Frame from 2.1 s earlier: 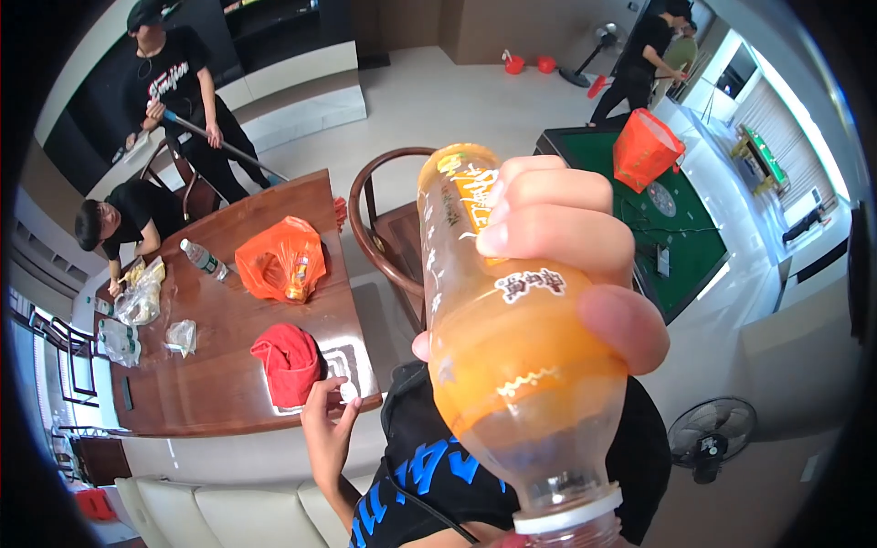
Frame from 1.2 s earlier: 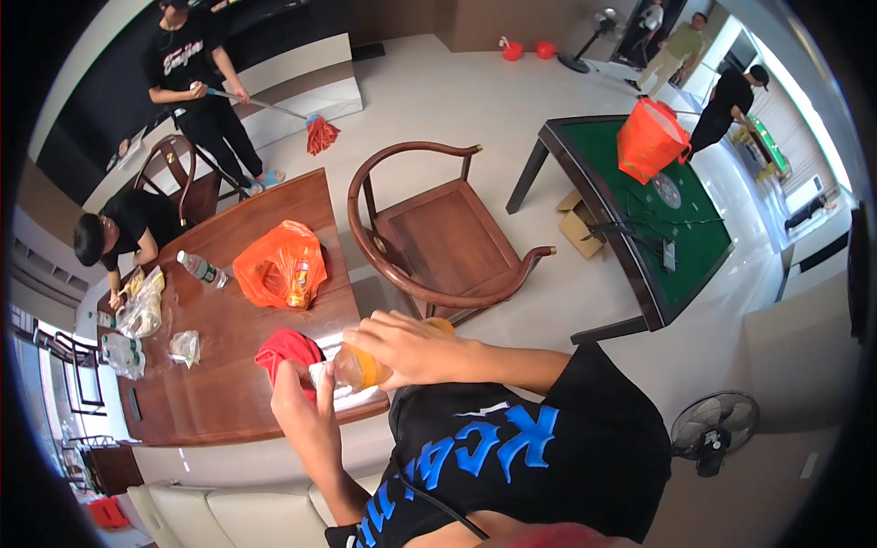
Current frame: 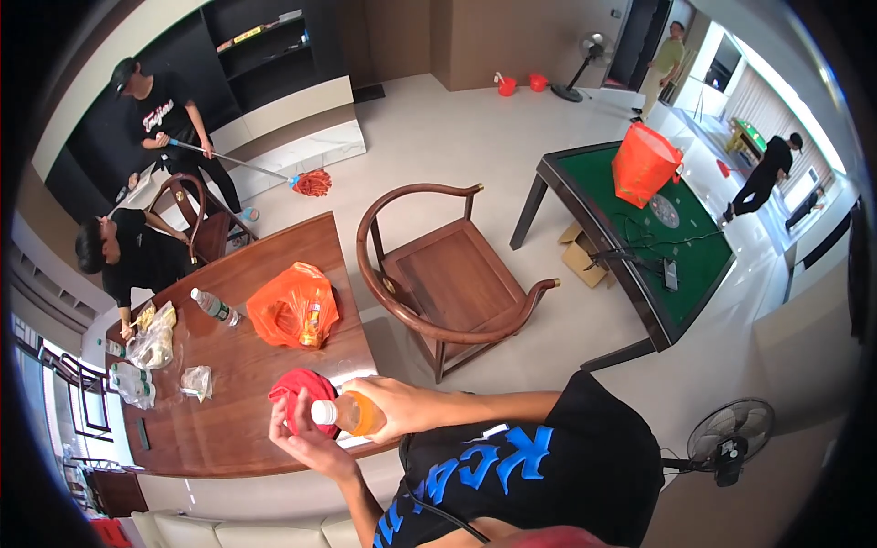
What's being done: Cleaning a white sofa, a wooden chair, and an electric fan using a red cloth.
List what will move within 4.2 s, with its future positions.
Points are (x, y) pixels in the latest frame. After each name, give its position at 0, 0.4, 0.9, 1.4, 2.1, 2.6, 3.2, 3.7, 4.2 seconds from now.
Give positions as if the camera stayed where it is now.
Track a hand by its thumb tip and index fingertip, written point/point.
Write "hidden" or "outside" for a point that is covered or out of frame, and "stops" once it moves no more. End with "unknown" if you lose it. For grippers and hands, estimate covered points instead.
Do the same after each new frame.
orange juice bottle: (356, 412) (426, 415) (384, 414) (349, 385) (350, 366) stops
white bottle cap: (323, 412) (309, 418) (290, 425) (303, 370) (315, 383) (315, 383) hidden hidden hidden
red cloth: (302, 393) (302, 393) (302, 393) (300, 407) (308, 409) (281, 479) outside outside outside
left hand: (299, 424)/(285, 405) (362, 414)/(352, 417) (317, 413)/(299, 392) (318, 403)/(293, 399) (317, 435)/(304, 424) (291, 497)/(285, 495) outside outside unknown
right hand: (370, 439)/(343, 391) (434, 425)/(384, 445) (387, 425)/(359, 436) (352, 395)/(331, 385) (396, 377)/(406, 362) (302, 439)/(303, 439) (195, 476)/(198, 477) (166, 527)/(159, 526) unknown

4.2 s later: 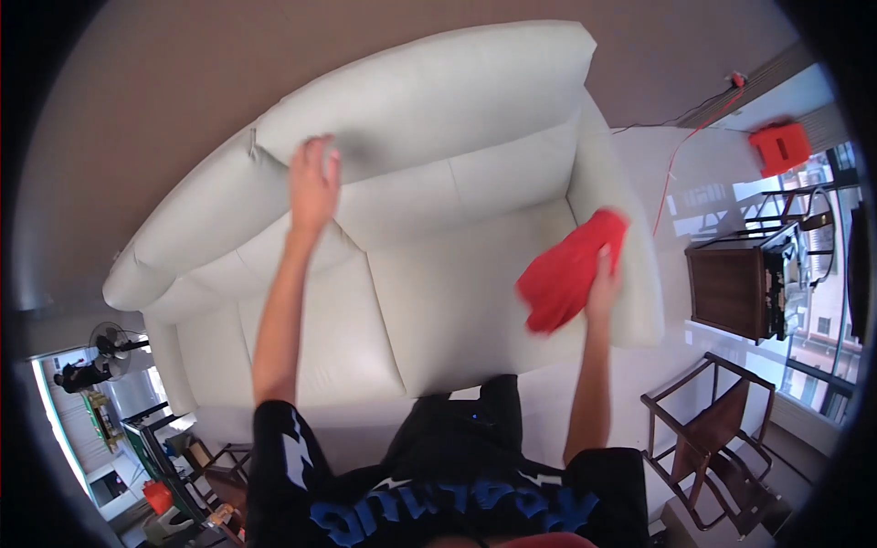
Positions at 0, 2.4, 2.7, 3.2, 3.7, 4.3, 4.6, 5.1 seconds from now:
red cloth: (566, 274) (522, 238) (525, 325) (542, 314) (538, 339) (532, 369) (484, 351) (465, 296)
left hand: (336, 152)/(332, 134) (418, 289)/(411, 272) (480, 324)/(479, 308) (546, 347)/(541, 324) (603, 241)/(597, 233) (505, 389)/(505, 378) (470, 370)/(455, 357) (449, 313)/(440, 303)
right hand: (605, 246)/(604, 237) (492, 249)/(488, 240) (511, 367)/(505, 349) (544, 344)/(544, 331) (600, 246)/(604, 240) (529, 400)/(529, 392) (481, 363)/(480, 347) (465, 317)/(462, 303)

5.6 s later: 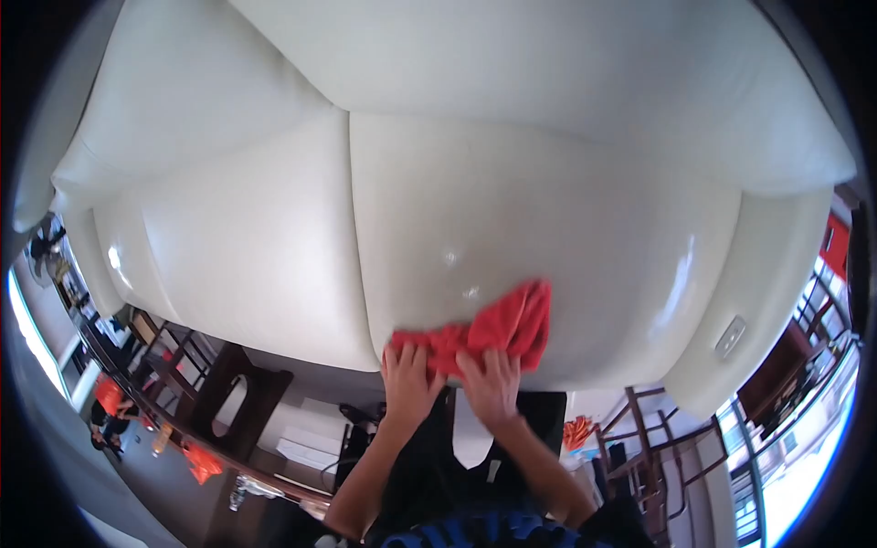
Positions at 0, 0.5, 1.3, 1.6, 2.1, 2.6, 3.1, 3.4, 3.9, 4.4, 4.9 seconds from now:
red cloth: (480, 336) (508, 225) (518, 361) (515, 349) (597, 434) (671, 460) (638, 492) (641, 495) (620, 487) (644, 475) (688, 446)
left hand: (443, 354)/(422, 324) (471, 204)/(451, 207) (489, 127)/(484, 123) (442, 135)/(434, 136) (333, 397)/(357, 406) (637, 420)/(622, 415) (718, 382)/(710, 378) (718, 421)/(715, 414) (649, 447)/(658, 443) (652, 463)/(651, 454) (689, 452)/(690, 447)
right hand: (467, 351)/(461, 335) (495, 213)/(506, 191) (523, 382)/(539, 362) (489, 380)/(496, 348) (580, 456)/(613, 434) (658, 471)/(663, 459) (638, 497)/(629, 493) (639, 497)/(633, 499) (614, 489)/(611, 492) (644, 475)/(637, 477) (636, 485)/(628, 490)

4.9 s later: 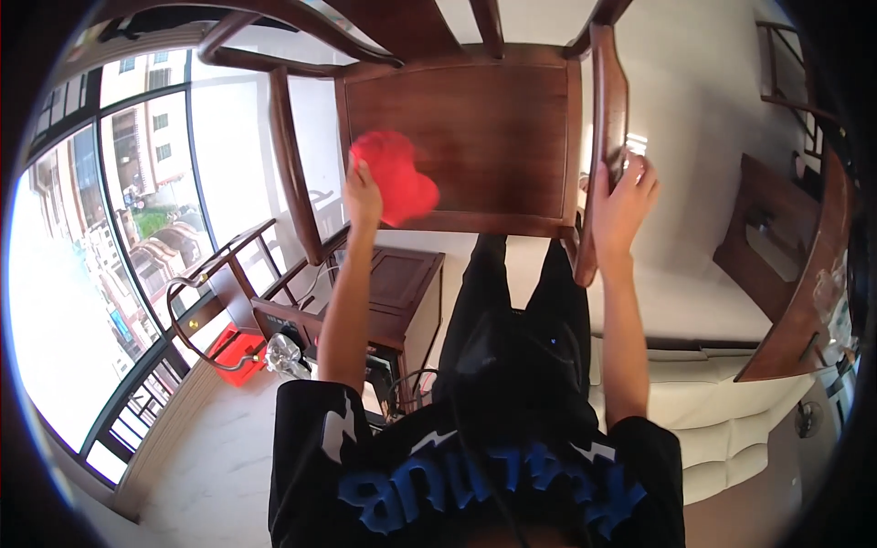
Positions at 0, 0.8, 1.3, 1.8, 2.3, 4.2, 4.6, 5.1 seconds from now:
red cloth: (395, 178) (400, 148) (398, 226) (393, 141) (397, 142) (458, 143) (507, 122) (511, 120)
left hand: (370, 160)/(361, 153) (451, 198)/(448, 181) (367, 197)/(373, 199) (365, 82)/(348, 81) (367, 98)/(354, 87) (473, 166)/(466, 134) (571, 147)/(547, 105) (549, 158)/(552, 128)
right hand: (592, 170)/(612, 151) (606, 174)/(634, 147) (606, 177)/(634, 151) (610, 181)/(641, 158) (607, 184)/(639, 160) (595, 171)/(620, 142) (592, 176)/(620, 146) (588, 176)/(616, 143)

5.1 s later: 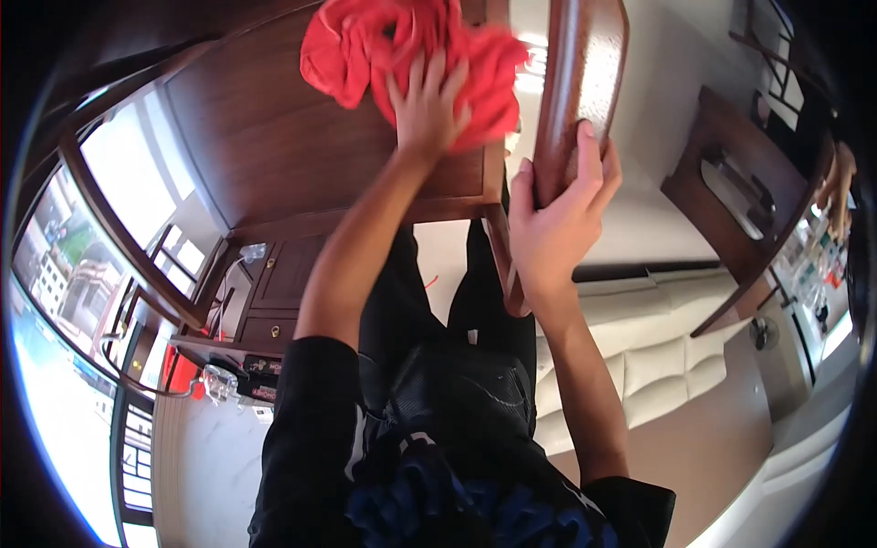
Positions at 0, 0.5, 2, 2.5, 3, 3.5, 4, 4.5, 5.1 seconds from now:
red cloth: (408, 62) (282, 152) hidden hidden hidden hidden hidden hidden hidden
left hand: (468, 109)/(471, 68) (267, 161)/(241, 168) unknown
right hand: (534, 167)/(592, 126) (555, 162)/(614, 124) (539, 138)/(585, 101) (535, 141)/(585, 101) (543, 145)/(590, 106) (539, 144)/(586, 104) (538, 137)/(585, 95) (522, 137)/(578, 93) (505, 143)/(554, 94)

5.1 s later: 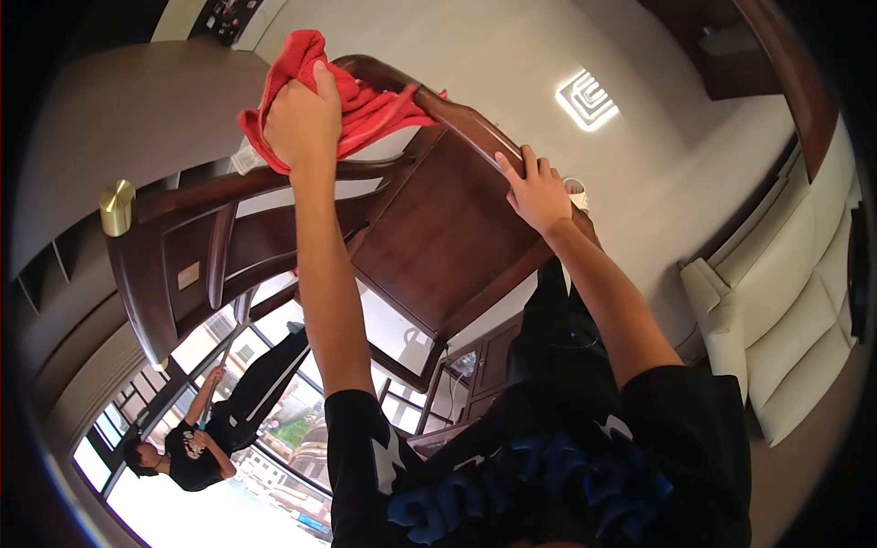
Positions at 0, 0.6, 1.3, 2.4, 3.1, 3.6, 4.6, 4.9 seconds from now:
red cloth: (329, 107) (422, 97) (459, 203) (266, 275) (324, 294) (442, 376) (486, 223) (478, 245)
left hand: (323, 66)/(305, 100) (451, 80)/(439, 84) (417, 220)/(425, 200) (241, 277)/(246, 276) (334, 292)/(318, 300) (432, 374)/(432, 373) (549, 240)/(544, 216) (529, 283)/(522, 265)
right hand: (514, 192)/(498, 155) (508, 194)/(495, 154) (502, 191)/(495, 160) (526, 158)/(521, 129) (524, 158)/(522, 129) (523, 157)/(518, 129) (509, 174)/(502, 146) (510, 170)/(507, 139)

